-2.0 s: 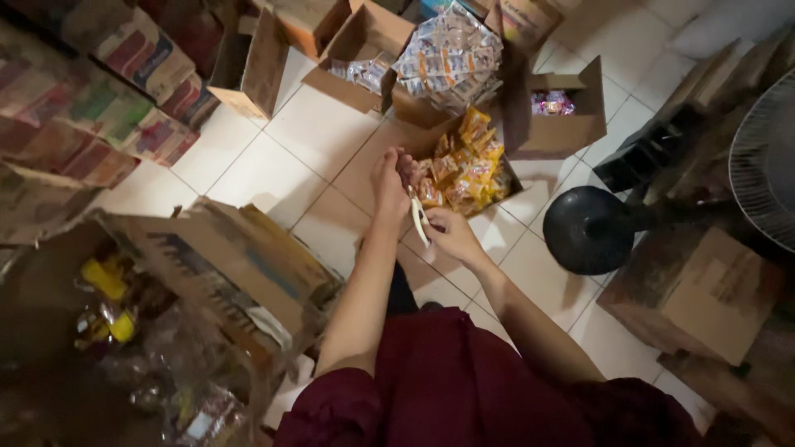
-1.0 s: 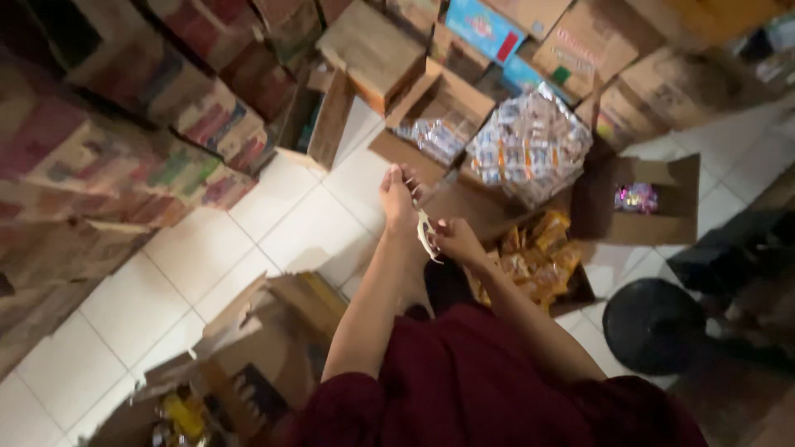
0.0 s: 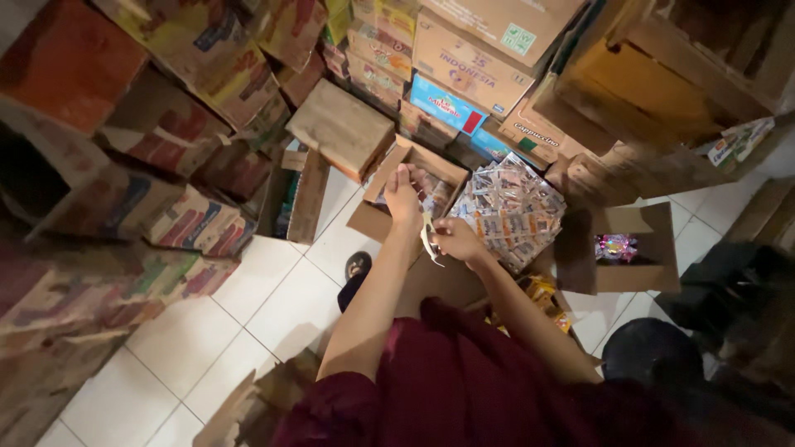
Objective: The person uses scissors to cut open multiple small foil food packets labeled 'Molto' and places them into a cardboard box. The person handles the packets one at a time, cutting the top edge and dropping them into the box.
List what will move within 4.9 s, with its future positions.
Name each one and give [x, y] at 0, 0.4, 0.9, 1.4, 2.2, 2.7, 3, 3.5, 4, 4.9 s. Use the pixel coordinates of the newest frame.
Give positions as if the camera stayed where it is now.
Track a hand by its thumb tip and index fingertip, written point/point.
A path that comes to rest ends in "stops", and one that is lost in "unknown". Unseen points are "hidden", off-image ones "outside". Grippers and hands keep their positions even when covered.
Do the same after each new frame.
white-handled scissors: [426, 227] [393, 195] [387, 181] [426, 185] [419, 214] [435, 197] [448, 198] [454, 197] [459, 192] [479, 203]
strip of foil Molto sachets: [434, 194] [434, 194] [434, 194] [434, 194] [434, 194] [426, 209] [436, 214] [434, 214] [438, 183] [444, 180]
left hand: [400, 159]/[412, 161] [379, 125]/[392, 129] [394, 122]/[406, 127] [426, 134]/[435, 141] [429, 188]/[433, 185] [443, 202]/[443, 194] [439, 209]/[438, 199] [442, 209]/[442, 200] [442, 178]/[446, 178] [442, 144]/[464, 182]
right hand: [425, 235]/[420, 232] [388, 207]/[392, 209] [377, 190]/[384, 189] [418, 188]/[420, 190] [414, 209]/[414, 220] [429, 188]/[435, 186] [438, 196]/[440, 198] [441, 194]/[451, 195] [439, 190]/[468, 180] [459, 193]/[473, 192]

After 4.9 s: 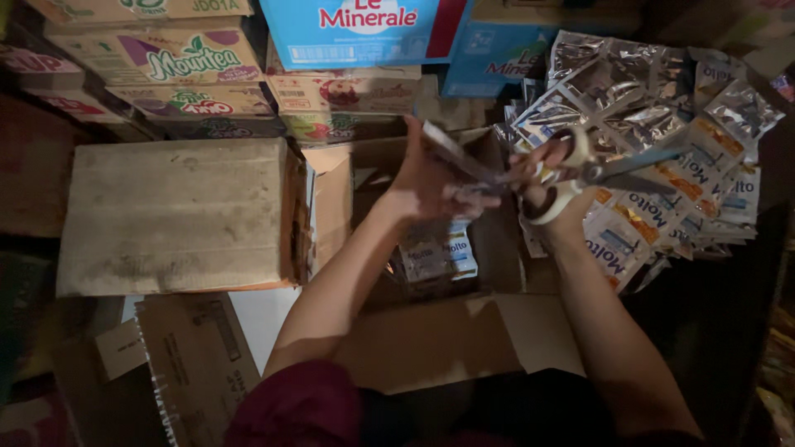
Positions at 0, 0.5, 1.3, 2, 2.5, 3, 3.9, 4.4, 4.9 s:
white-handled scissors: [586, 174] [581, 174] [468, 220] [464, 224] [467, 225] [467, 226] [475, 216] stops
strip of foil Molto sachets: [457, 180] [413, 123] [350, 102] [331, 112] [340, 112] [342, 113] [389, 120] [405, 121] [397, 128]
left hand: [403, 120]/[486, 160] [413, 139]/[395, 100] [390, 140]/[362, 77] [389, 151]/[358, 78] [391, 154]/[361, 85] [391, 155]/[363, 89] [426, 163]/[387, 62] [439, 180]/[431, 115] [436, 186]/[421, 111]
right hand: [525, 183]/[547, 161] [526, 211]/[531, 179] [474, 257]/[466, 247] [473, 260]/[469, 256] [468, 262]/[462, 254] [461, 259]/[474, 257] [464, 237]/[470, 246] [470, 232]/[475, 244] [464, 238]/[487, 249]

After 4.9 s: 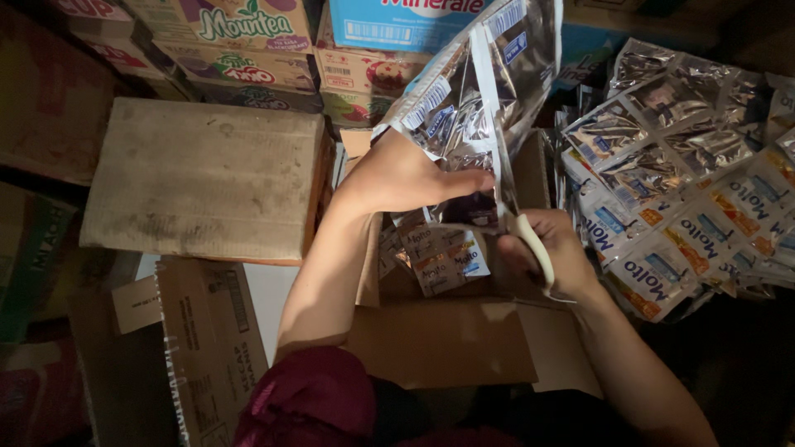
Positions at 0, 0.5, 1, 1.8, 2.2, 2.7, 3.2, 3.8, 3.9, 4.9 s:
strip of foil Molto sachets: [482, 114] [504, 138] [501, 137] [496, 117] [495, 122] [495, 131] [491, 135] [471, 106] [459, 105] [495, 118]
left hand: [489, 184]/[487, 104] [492, 222]/[515, 146] [462, 83]/[483, 80] [494, 153]/[497, 103] [494, 162]/[500, 99] [503, 168]/[505, 105] [504, 168]/[509, 121] [455, 103]/[463, 78] [454, 113]/[445, 75] [490, 165]/[492, 139]
right hand: [502, 242]/[523, 258] [522, 239]/[520, 254] [515, 226]/[524, 237] [511, 238]/[520, 255] [521, 237]/[528, 261] [521, 237]/[515, 262] [522, 238]/[512, 257] [505, 228]/[514, 244] [500, 235]/[509, 247] [531, 228]/[520, 252]

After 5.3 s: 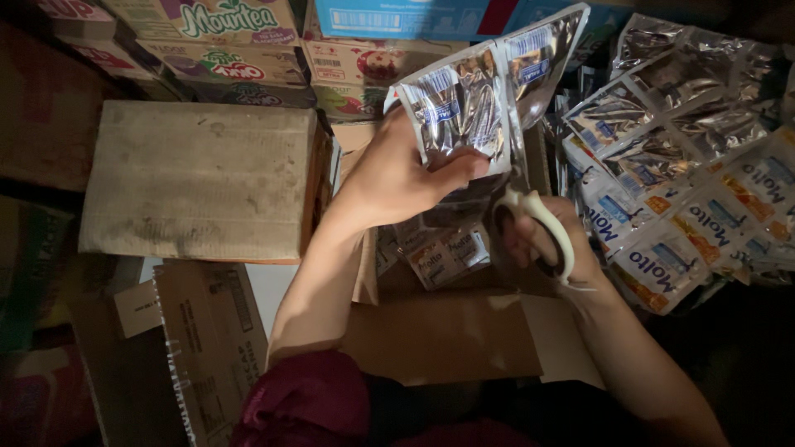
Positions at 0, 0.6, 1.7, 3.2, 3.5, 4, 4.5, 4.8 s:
white-handled scissors: [520, 199] [519, 200] [562, 190] [553, 206] [557, 207] [567, 203] [547, 197] [513, 201]
strip of foil Molto sachets: [482, 106] [476, 106] [529, 116] [529, 101] [534, 102] [540, 115] [519, 128] [476, 105]
left hand: [480, 161]/[472, 133] [475, 160]/[472, 119] [427, 68]/[500, 102] [508, 194]/[508, 132] [504, 196]/[507, 130] [509, 210]/[522, 137] [382, 47]/[501, 91] [464, 92]/[460, 70]
right hand: [524, 220]/[522, 241] [515, 223]/[511, 243] [565, 211]/[542, 220] [570, 236]/[524, 241] [574, 239]/[530, 247] [579, 241]/[539, 247] [555, 230]/[531, 236] [509, 221]/[520, 241]

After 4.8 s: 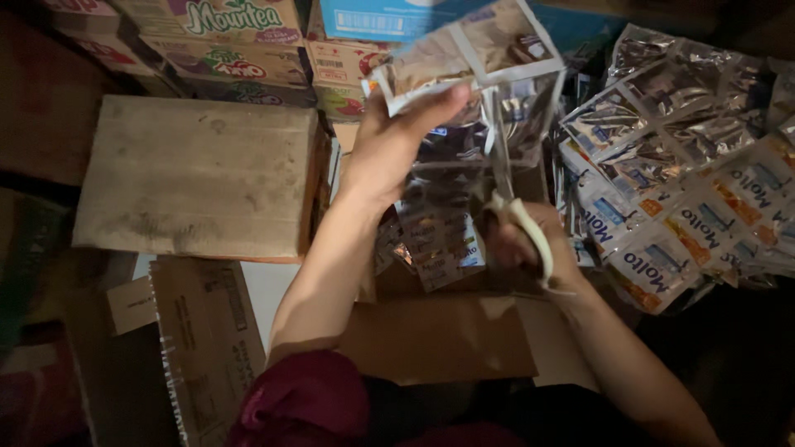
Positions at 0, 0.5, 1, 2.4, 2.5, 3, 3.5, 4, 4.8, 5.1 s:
white-handled scissors: [507, 202] [501, 207] [515, 207] [517, 202] [509, 201] [509, 203] [531, 197] [551, 184] [488, 215] [492, 214]
strip of foil Molto sachets: [472, 106] [474, 97] [486, 97] [481, 127] [467, 121] [473, 103] [508, 108] [524, 116] [442, 93] [450, 92]
left hand: [461, 92]/[457, 71] [461, 120]/[455, 97] [482, 138]/[481, 123] [431, 67]/[461, 70] [451, 98]/[439, 53] [470, 129]/[469, 110] [492, 154]/[495, 116] [453, 81]/[515, 96] [432, 127]/[425, 90] [437, 127]/[431, 94]
right hand: [503, 222]/[514, 242] [508, 241]/[497, 253] [521, 238]/[506, 255] [506, 222]/[510, 231] [499, 224]/[514, 240] [504, 231]/[502, 249] [530, 226]/[519, 240] [548, 204]/[541, 224] [488, 246]/[484, 257] [488, 244]/[487, 254]

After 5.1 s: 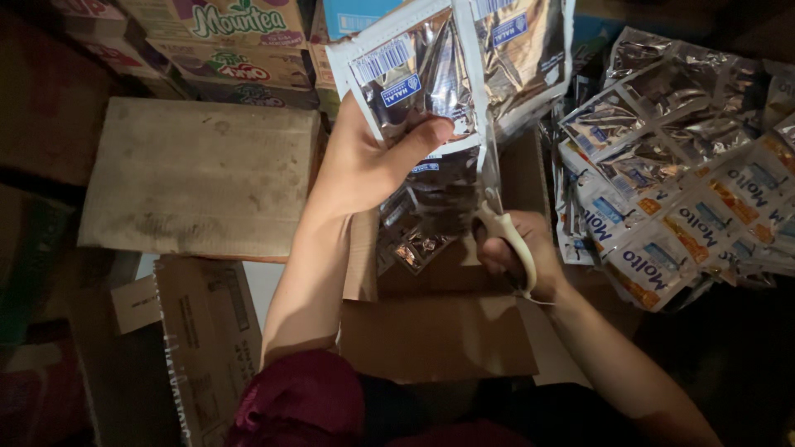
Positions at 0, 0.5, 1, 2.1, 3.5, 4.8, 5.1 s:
white-handled scissors: [494, 215] [502, 214] [510, 207] [537, 194] [521, 216] [551, 196] [506, 214]
strip of foil Molto sachets: [453, 93] [455, 94] [473, 107] [507, 137] [501, 98] [520, 127] [474, 105]
left hand: [440, 128]/[434, 95] [449, 136]/[445, 92] [469, 158]/[461, 138] [402, 60]/[511, 102] [491, 153]/[470, 109] [396, 69]/[488, 107] [419, 99]/[410, 55]
right hand: [491, 245]/[490, 255] [493, 244]/[504, 255] [510, 234]/[510, 252] [528, 220]/[524, 241] [526, 248]/[508, 265] [547, 228]/[535, 242] [493, 241]/[511, 252]

